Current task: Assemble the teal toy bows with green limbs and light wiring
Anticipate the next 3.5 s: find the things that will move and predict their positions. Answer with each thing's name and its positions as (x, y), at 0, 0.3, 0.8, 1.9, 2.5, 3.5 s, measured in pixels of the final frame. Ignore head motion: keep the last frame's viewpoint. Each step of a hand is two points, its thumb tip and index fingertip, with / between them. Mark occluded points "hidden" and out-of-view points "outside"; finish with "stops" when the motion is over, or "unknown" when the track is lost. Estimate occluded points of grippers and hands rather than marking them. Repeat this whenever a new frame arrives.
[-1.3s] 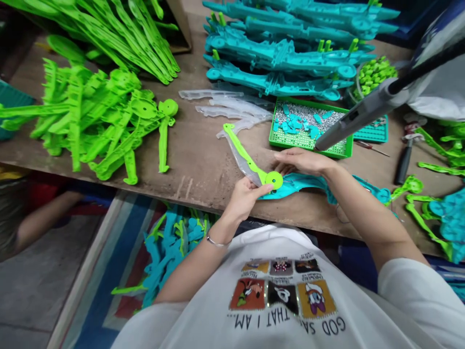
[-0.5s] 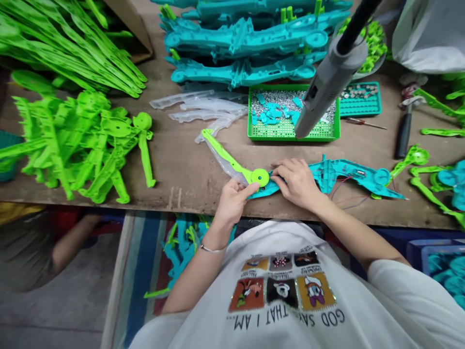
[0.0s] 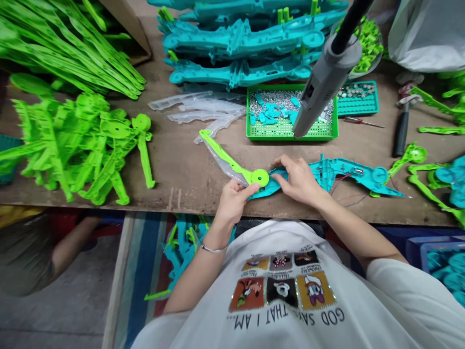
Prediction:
teal toy bow body: (326, 172) (328, 172) (331, 170) (331, 165) (337, 160) (313, 164)
green limb with clear blade: (231, 161) (231, 161) (223, 164) (231, 164) (247, 163) (248, 160)
left hand: (262, 186)/(256, 177) (261, 186)/(256, 174) (261, 191)/(258, 179) (261, 187)/(252, 174) (257, 186)/(244, 178) (273, 195)/(262, 172)
right hand: (275, 175)/(272, 168) (276, 175)/(269, 165) (258, 184)/(259, 182) (261, 183)/(263, 181) (270, 175)/(271, 172) (282, 90)/(288, 82)

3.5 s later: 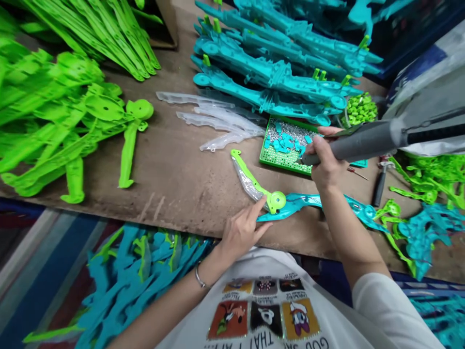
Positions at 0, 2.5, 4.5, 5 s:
teal toy bow body: (317, 202) (298, 205) (326, 200) (307, 203)
green limb with clear blade: (253, 181) (251, 183) (245, 176) (251, 182)
gray electric screwdriver: (360, 143) (366, 186) hidden (346, 142)
left hand: (269, 223)/(266, 198) (278, 226)/(276, 199) (284, 222)/(286, 216) (283, 220)/(287, 213)
right hand: (316, 138)/(319, 131) (295, 189)/(295, 178) unknown

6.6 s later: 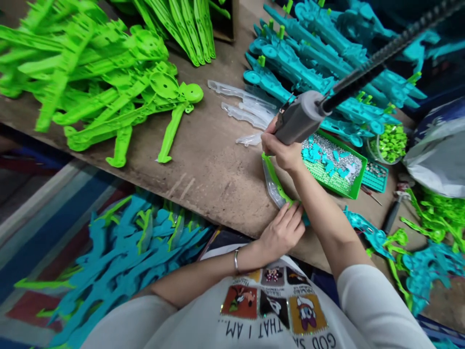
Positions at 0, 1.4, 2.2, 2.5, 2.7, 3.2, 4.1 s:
teal toy bow body: (351, 218) (288, 191) (304, 201) (304, 201) (304, 201) (311, 204) (311, 211)
green limb with clear blade: (275, 180) (272, 179) (338, 222) stops
gray electric screwdriver: (298, 120) (379, 164) stops
thin green limb half: (393, 239) (383, 241) (385, 259) (412, 277) (440, 259) (372, 219) (352, 222)
thin red and blue light wire: hidden (363, 277) (363, 277) (363, 277) (363, 277) (363, 277) (335, 261)
left hand: (299, 228)/(301, 222) (235, 204)/(257, 195) (322, 241)/(329, 238) (312, 249)/(315, 248) (314, 246)/(323, 250) (306, 218)/(315, 194) (296, 223)/(307, 201)
right hand: (254, 134)/(265, 138) (397, 242)/(388, 232) (398, 252)/(393, 249) (440, 298)/(434, 298) (440, 286)/(439, 286) (364, 215)/(364, 218) (365, 247)/(359, 241)

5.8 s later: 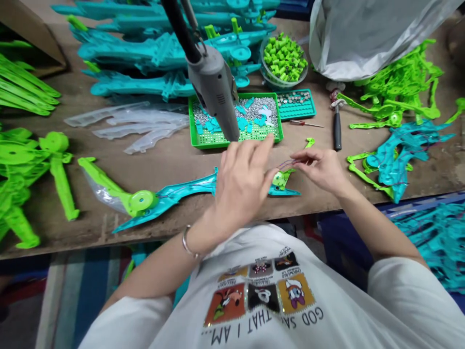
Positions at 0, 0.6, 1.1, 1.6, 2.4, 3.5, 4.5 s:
thin green limb half: (290, 172) (289, 175) (278, 187) (278, 187) (290, 181) (287, 183) (286, 184)
thin red and blue light wire: (285, 164) (271, 163) (251, 178) (242, 164) (244, 209) (256, 220) (248, 220)
left hand: (277, 174)/(279, 148) (289, 203)/(287, 186) (273, 170)/(270, 156) (266, 152)/(268, 161) (285, 191)/(287, 190) (281, 193)/(293, 182) unknown
right hand: (294, 165)/(291, 158) (291, 162)/(292, 155) (284, 175)/(291, 169) (285, 178)/(281, 175) (289, 180)/(289, 176) (290, 177)/(288, 176) (294, 183)/(297, 183)

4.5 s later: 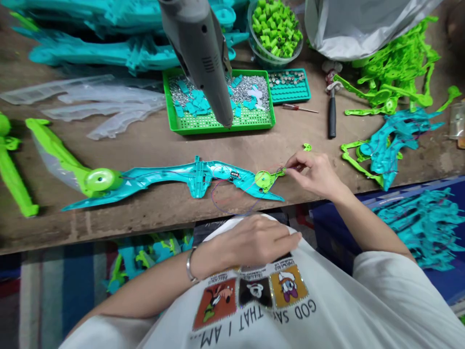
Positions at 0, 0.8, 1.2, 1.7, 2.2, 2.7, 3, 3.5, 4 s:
thin green limb half: (278, 174) (287, 168) (288, 168) (287, 169) (289, 167) (296, 159) stops
thin red and blue light wire: (236, 211) (287, 175) (286, 177) (287, 177) (290, 172) (299, 164) stops
right hand: (287, 172)/(289, 172) (297, 173)/(296, 173) (295, 172)/(295, 171) (293, 172)/(291, 170) (292, 168)/(293, 170) (302, 164)/(300, 164) (303, 160)/(300, 160) (303, 164)/(302, 164) (302, 160)/(299, 161)

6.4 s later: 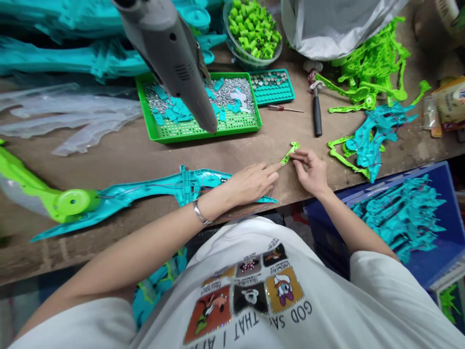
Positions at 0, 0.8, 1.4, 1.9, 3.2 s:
thin green limb half: (286, 159) (276, 170) (275, 170) (275, 170) (278, 166)
thin red and blue light wire: (291, 158) (215, 209) (209, 212) (204, 207) (203, 209)
left hand: (270, 184)/(274, 182) (279, 192)/(273, 189) (267, 190)/(268, 186) (257, 185)/(257, 187) (255, 181)/(252, 182)
right hand: (295, 162)/(293, 154) (279, 174)/(271, 173) (277, 175)/(273, 177) (279, 179)/(270, 178) (270, 186)/(262, 188)

